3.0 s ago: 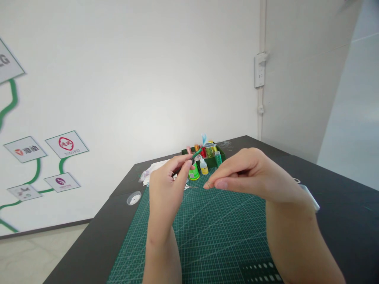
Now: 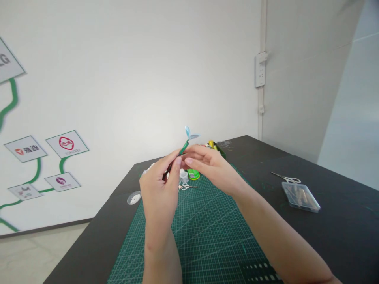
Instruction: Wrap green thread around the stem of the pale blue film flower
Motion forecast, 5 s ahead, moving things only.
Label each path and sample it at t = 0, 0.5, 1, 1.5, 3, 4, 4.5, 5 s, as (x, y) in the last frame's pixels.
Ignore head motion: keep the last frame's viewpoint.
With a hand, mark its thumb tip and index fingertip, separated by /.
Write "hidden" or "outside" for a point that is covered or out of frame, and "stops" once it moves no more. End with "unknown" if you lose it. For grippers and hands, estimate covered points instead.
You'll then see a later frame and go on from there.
pale blue film flower on a green-wrapped stem: (184, 147) (167, 145) (161, 146) (163, 145) (129, 152) (188, 148) (182, 147) (193, 159)
left hand: (178, 160)/(183, 150) (163, 157)/(164, 149) (156, 160)/(157, 150) (154, 159)/(156, 150) (128, 166)/(124, 155) (181, 159)/(187, 149) (176, 157)/(179, 149) (184, 167)/(189, 165)
right hand: (183, 160)/(178, 158) (190, 161)/(189, 166) (196, 160)/(197, 165) (196, 162)/(198, 166) (246, 147)/(239, 149) (183, 158)/(180, 158) (187, 160)/(183, 164) (195, 167)/(192, 174)

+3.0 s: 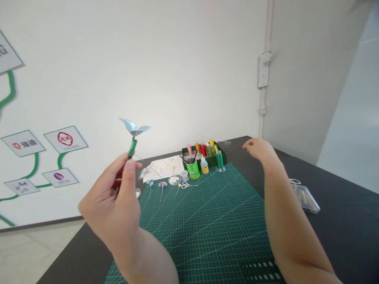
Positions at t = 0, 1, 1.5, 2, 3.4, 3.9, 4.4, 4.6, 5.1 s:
pale blue film flower on a green-wrapped stem: (133, 148) (192, 146) (185, 144) (196, 157) (202, 180) (194, 155) (192, 154) (197, 154) (198, 147)
left hand: (131, 162)/(128, 151) (184, 156)/(191, 146) (180, 154)/(183, 147) (187, 165)/(192, 163) (186, 186)/(191, 187) (181, 167)/(188, 158) (179, 166)/(187, 156) (185, 165)/(193, 154) (189, 159)/(193, 149)
right hand: (248, 147)/(241, 149) (187, 155)/(184, 155) (190, 157)/(186, 161) (200, 165)/(196, 171) (196, 167)/(193, 170) (211, 170)/(205, 174) (206, 160)/(196, 154) (194, 169)/(182, 151) (193, 154)/(191, 158)

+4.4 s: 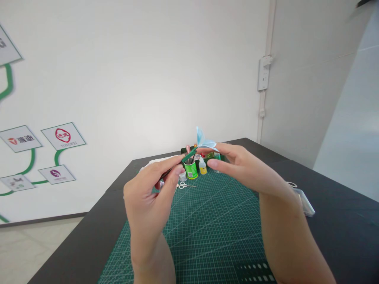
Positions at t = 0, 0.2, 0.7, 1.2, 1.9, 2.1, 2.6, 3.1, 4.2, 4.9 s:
pale blue film flower on a green-wrapped stem: (189, 155) (194, 156) (196, 148) (195, 151) (217, 199) (219, 201) (217, 196) (217, 191) (190, 149) (192, 147)
left hand: (176, 167)/(184, 158) (182, 166)/(190, 155) (186, 161)/(191, 151) (186, 161)/(191, 157) (202, 200)/(209, 202) (203, 201)/(209, 204) (200, 196)/(204, 201) (198, 192)/(204, 196) (180, 161)/(183, 154) (186, 157)/(188, 152)
right hand: (203, 162)/(193, 155) (191, 171)/(180, 152) (191, 156)/(189, 159) (198, 165)/(192, 170) (209, 160)/(203, 164) (207, 158)/(202, 163) (201, 159)/(197, 164) (199, 160)/(198, 165) (199, 172)/(201, 183) (206, 149)/(200, 142)

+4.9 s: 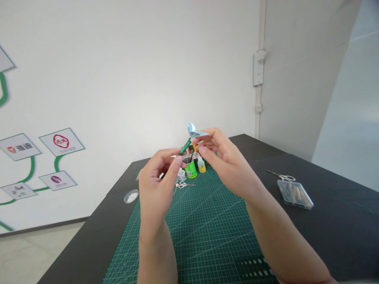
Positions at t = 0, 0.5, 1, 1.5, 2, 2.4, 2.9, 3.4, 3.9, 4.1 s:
pale blue film flower on a green-wrapped stem: (185, 146) (184, 145) (188, 146) (185, 145) (186, 150) (209, 177) (220, 194) (199, 168) (177, 144) (179, 144)
left hand: (180, 157)/(182, 152) (179, 156)/(180, 151) (184, 155)/(187, 149) (182, 154)/(183, 149) (180, 158)/(183, 159) (199, 181)/(202, 186) (207, 195)/(210, 199) (184, 175)/(190, 174) (173, 154)/(173, 147) (174, 154)/(175, 147)
right hand: (200, 148)/(194, 141) (203, 190)/(199, 181) (189, 149)/(182, 160) (184, 157)/(181, 161) (190, 165)/(186, 175) (208, 149)/(200, 155) (206, 145)/(201, 151) (196, 159)/(196, 167) (199, 150)/(202, 158) (207, 142)/(209, 135)

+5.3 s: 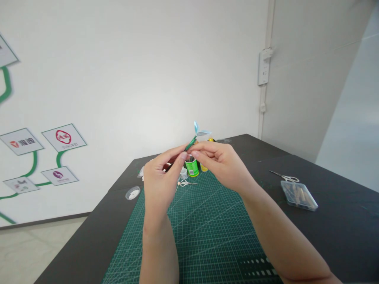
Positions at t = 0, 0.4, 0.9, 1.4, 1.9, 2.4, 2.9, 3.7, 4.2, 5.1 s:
pale blue film flower on a green-wrapped stem: (191, 144) (185, 141) (198, 160) (216, 179) (219, 187) (206, 167) (188, 145) (179, 140) (189, 144) (187, 143)
left hand: (185, 153)/(187, 145) (179, 152)/(181, 143) (193, 163)/(201, 160) (204, 180)/(213, 180) (206, 189)/(211, 191) (190, 175)/(196, 173) (182, 155)/(184, 149) (174, 151)/(173, 145) (183, 154)/(184, 149) (182, 153)/(182, 147)
right hand: (190, 154)/(182, 157) (197, 158)/(191, 166) (203, 165)/(202, 176) (208, 148)/(202, 154) (202, 150)/(197, 155) (199, 156)/(198, 164) (203, 161)/(201, 169) (222, 160)/(228, 167) (209, 154)/(205, 150) (192, 158)/(193, 166)

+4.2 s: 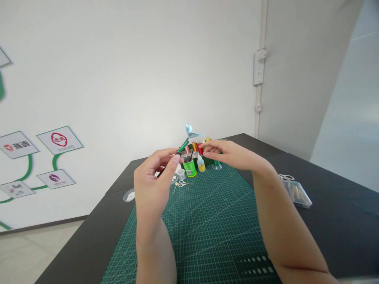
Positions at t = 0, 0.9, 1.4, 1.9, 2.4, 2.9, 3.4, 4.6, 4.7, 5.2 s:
pale blue film flower on a green-wrapped stem: (183, 146) (181, 144) (193, 156) (215, 192) (213, 194) (182, 153) (171, 145) (173, 146) (177, 146) (182, 147)
left hand: (177, 156)/(178, 151) (176, 155)/(177, 148) (186, 163)/(191, 161) (202, 193)/(209, 193) (199, 196)/(205, 196) (169, 166)/(172, 160) (163, 156)/(164, 149) (166, 157)/(168, 150) (169, 157)/(171, 151) (173, 158)/(177, 151)
right hand: (205, 155)/(200, 151) (186, 159)/(187, 167) (192, 169)/(199, 183) (211, 150)/(204, 159) (198, 154)/(194, 163) (190, 177)/(194, 187) (199, 187)/(208, 198) (191, 159)/(189, 165) (185, 163)/(181, 165) (183, 163)/(181, 163)

